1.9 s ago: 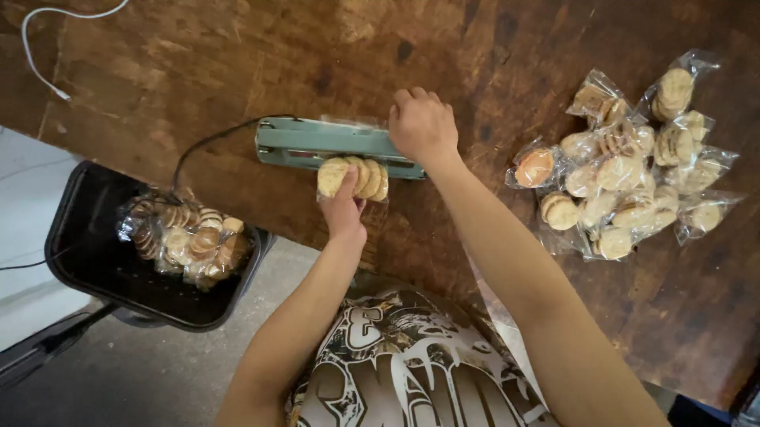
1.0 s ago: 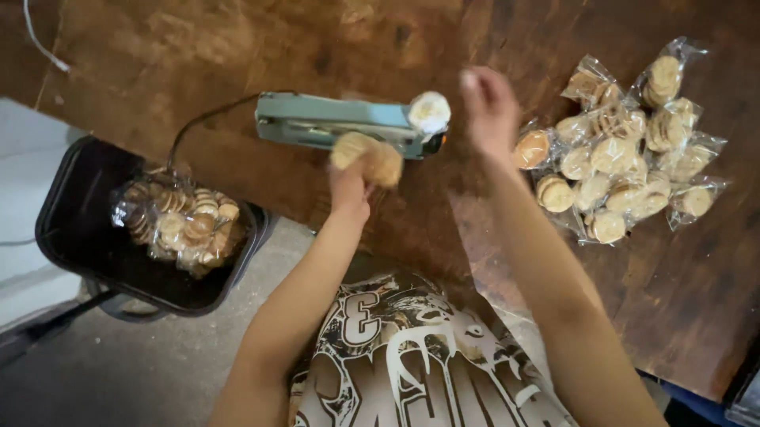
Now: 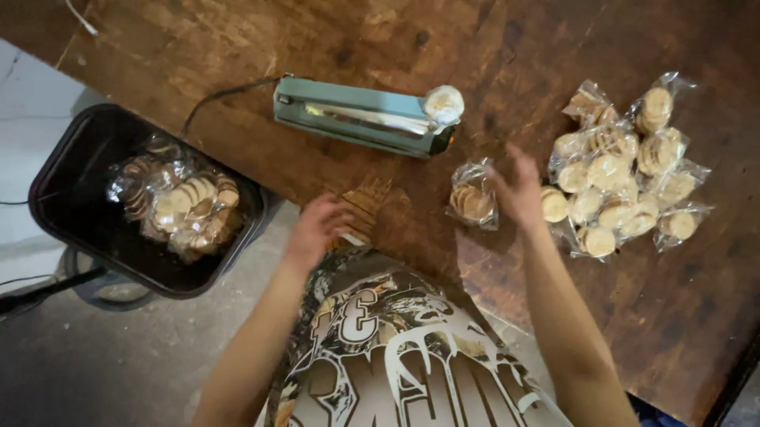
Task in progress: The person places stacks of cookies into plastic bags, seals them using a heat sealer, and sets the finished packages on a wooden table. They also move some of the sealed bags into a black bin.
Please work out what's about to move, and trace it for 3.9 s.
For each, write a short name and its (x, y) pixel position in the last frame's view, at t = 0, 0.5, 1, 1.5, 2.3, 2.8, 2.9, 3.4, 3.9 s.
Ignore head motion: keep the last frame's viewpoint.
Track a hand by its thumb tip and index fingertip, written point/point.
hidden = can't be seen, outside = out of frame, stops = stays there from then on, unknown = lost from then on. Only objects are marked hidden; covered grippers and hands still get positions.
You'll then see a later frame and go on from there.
clear bag of browned cookies: (473, 198) (484, 203) (435, 191) (419, 205) (439, 206) (434, 164) (403, 153) (367, 149) (367, 145)
left hand: (319, 208)/(333, 199) (358, 217)/(363, 204) (416, 206)/(429, 178) (397, 194)/(424, 196) (434, 213)/(442, 193) (427, 169)/(417, 151) (401, 158)/(389, 140) (361, 146)/(353, 144) (361, 148)/(356, 144)
right hand: (486, 174)/(504, 151) (499, 196)/(503, 191) (462, 194)/(467, 203) (434, 233)/(454, 234) (464, 202)/(439, 177) (524, 116)/(519, 95) (523, 102)/(520, 79) (412, 87)/(411, 71) (410, 89)/(414, 74)

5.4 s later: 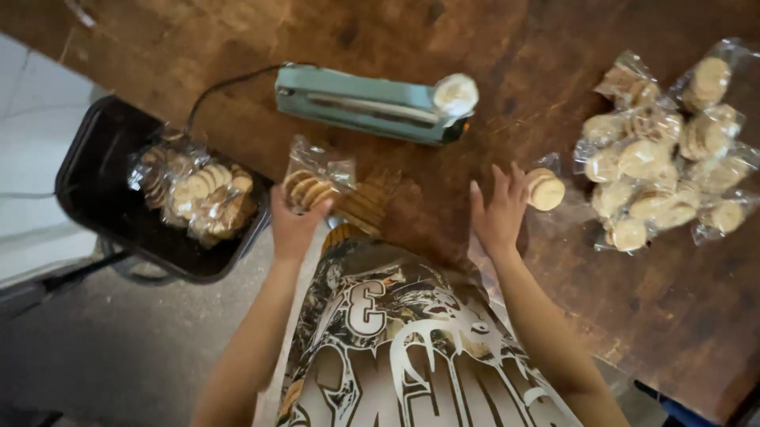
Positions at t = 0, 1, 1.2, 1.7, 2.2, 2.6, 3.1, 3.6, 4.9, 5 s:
clear bag of browned cookies: (312, 187) (213, 223) (212, 215) stops
clear bag of pale cookies: (544, 190) (534, 198) (503, 199) (434, 219) (436, 214) (432, 215) (426, 215) (421, 210) (374, 148) (365, 145)
left hand: (329, 200)/(303, 178) (211, 231)/(195, 228) (231, 213)/(215, 214) (421, 190)/(447, 188) (430, 227)/(442, 198) (430, 217)/(437, 192) (432, 221)/(446, 199) (425, 206)/(437, 184) (379, 142)/(349, 139) (370, 139)/(342, 140)
right hand: (474, 188)/(497, 168) (562, 195)/(558, 201) (539, 196)/(534, 203) (474, 226)/(480, 219) (480, 209)/(489, 205) (462, 230)/(466, 223) (466, 211)/(474, 209) (469, 215)/(474, 214) (486, 82)/(499, 52) (450, 77)/(455, 50)

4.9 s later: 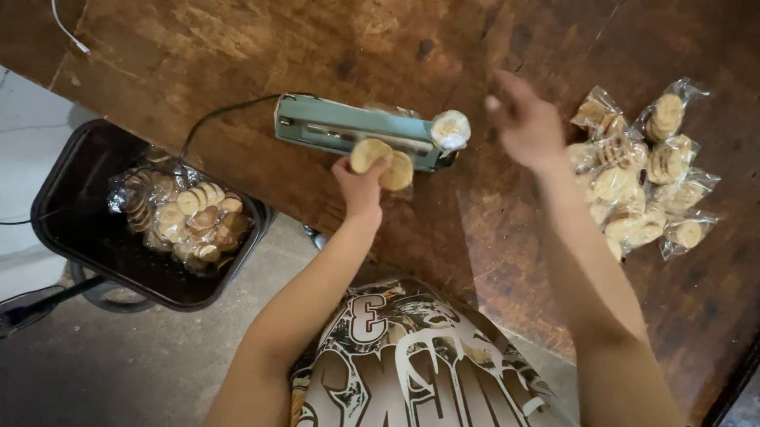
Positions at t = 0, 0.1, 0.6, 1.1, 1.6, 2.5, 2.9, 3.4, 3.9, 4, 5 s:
clear bag of pale cookies: (381, 164) (373, 162) (371, 161) (368, 159) (369, 154) (238, 229) (207, 257) stops
clear bag of golden cookies: (620, 152) (620, 152) (620, 152) (620, 152) (620, 152) (620, 152) (608, 161) (603, 154) (568, 159) (536, 165) (439, 239)
left hand: (384, 158)/(353, 155) (375, 156)/(347, 156) (373, 155)/(349, 157) (369, 152)/(349, 156) (375, 149)/(349, 152) (246, 239)/(206, 231) (280, 219)/(269, 208) (378, 232)/(374, 215) (405, 231)/(405, 211) (412, 220)/(417, 207) (411, 206)/(434, 208)
right hand: (490, 104)/(501, 76) (456, 99)/(460, 74) (422, 93)/(426, 84) (416, 89)/(421, 79) (410, 87)/(419, 75) (604, 177)/(609, 175) (595, 161)/(601, 159) (621, 143)/(631, 137) (621, 157)/(631, 143) (596, 174)/(603, 160) (470, 244)/(475, 244)

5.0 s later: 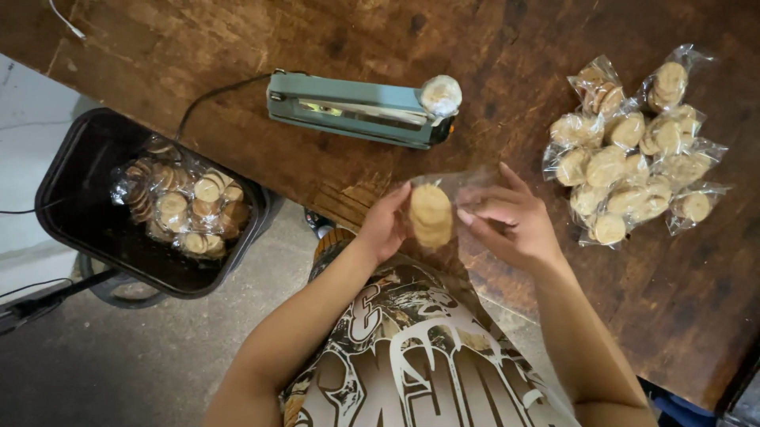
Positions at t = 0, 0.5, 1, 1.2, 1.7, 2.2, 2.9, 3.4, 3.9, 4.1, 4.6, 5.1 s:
clear bag of golden cookies: (431, 215) (424, 202) (434, 193) (398, 155) (359, 139) (360, 143) (358, 143) (366, 142) (288, 201) (186, 215) (177, 226) (177, 226)
clear bag of pale cookies: (572, 166) (572, 166) (572, 166) (572, 166) (572, 166) (572, 166) (572, 166) (572, 166) (571, 168) (544, 163) (472, 195) (432, 210)
left hand: (403, 183)/(427, 185) (420, 200)/(431, 187) (431, 190)/(427, 173) (393, 156)/(384, 143) (349, 136)/(339, 133) (349, 139)/(343, 136) (349, 138)/(339, 136) (376, 137)/(345, 130) (297, 209)/(270, 197) (202, 221)/(159, 218) (438, 227)/(433, 174) (417, 208)/(447, 205)
right hand: (461, 217)/(466, 217) (461, 225)/(460, 226) (477, 162)/(472, 117) (514, 109)/(522, 74) (412, 74)/(410, 54) (409, 73)/(412, 61) (408, 71)/(412, 59) (478, 130)/(486, 104) (578, 165)/(583, 165) (577, 160)/(582, 159) (507, 183)/(519, 213) (468, 217)/(465, 201)

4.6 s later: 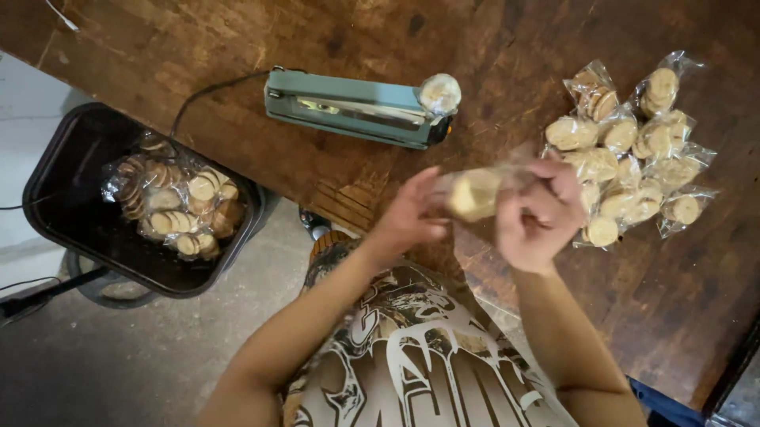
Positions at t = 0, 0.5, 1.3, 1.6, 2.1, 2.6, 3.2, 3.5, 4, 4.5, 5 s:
clear bag of pale cookies: (475, 195) (434, 211) (424, 197) (434, 200) (396, 158) (359, 143) (359, 145) (360, 144) (365, 140) (235, 218) (194, 212)
clear bag of golden cookies: (593, 94) (593, 94) (593, 94) (593, 94) (593, 94) (593, 94) (593, 94) (593, 94) (593, 94) (605, 102) (462, 201)
left hand: (439, 227)/(435, 175) (419, 208)/(448, 206) (425, 205)/(427, 179) (434, 205)/(435, 181) (391, 156)/(384, 150) (353, 137)/(344, 134) (354, 139)/(346, 137) (358, 142)/(341, 140) (375, 137)/(349, 132) (235, 221)/(217, 222) (410, 207)/(425, 190)
right hand: (509, 184)/(520, 213) (470, 218)/(466, 202) (466, 206)/(465, 205) (457, 201)/(457, 160) (518, 107)/(519, 82) (408, 78)/(408, 70) (414, 76)/(416, 70) (414, 75)/(417, 69) (456, 98)/(459, 85) (573, 120)/(615, 103) (502, 192)/(514, 176)

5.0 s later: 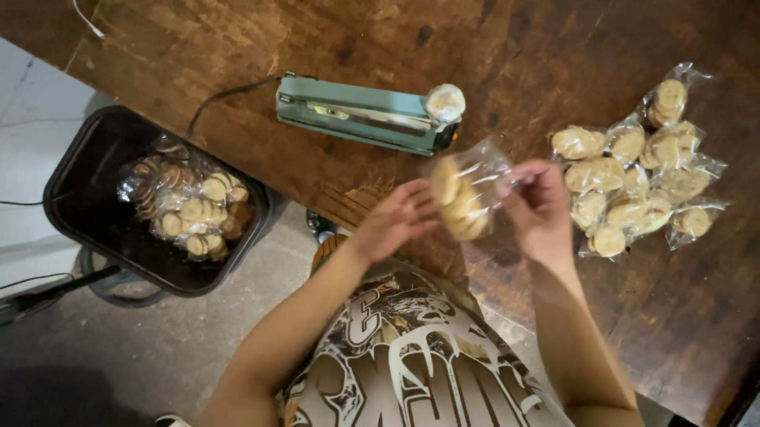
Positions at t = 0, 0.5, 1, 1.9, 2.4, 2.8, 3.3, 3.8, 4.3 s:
clear bag of golden cookies: (460, 197) (421, 187) (365, 133) (365, 120) (369, 123) (357, 201) (187, 231) stops
clear bag of pale cookies: (577, 142) (577, 142) (577, 142) (577, 142) (577, 142) (577, 142) (541, 132) (519, 168) (457, 180)
clear bag of pale cookies: (594, 176) (594, 176) (594, 176) (594, 176) (594, 176) (572, 174) (539, 172) (511, 169) (511, 169)
left hand: (410, 204)/(426, 188) (417, 184)/(419, 175) (354, 142)/(350, 136) (362, 138)/(345, 139) (367, 128)/(341, 130) (355, 212)/(347, 193) (241, 202)/(238, 203) (438, 209)/(437, 184) (426, 183)/(445, 176)
right hand: (501, 189)/(513, 173) (450, 150)/(455, 151) (446, 85)/(442, 77) (413, 76)/(417, 65) (416, 77)/(421, 61) (567, 152)/(575, 136) (582, 149)/(588, 147) (548, 150)/(549, 170) (483, 204)/(488, 194)

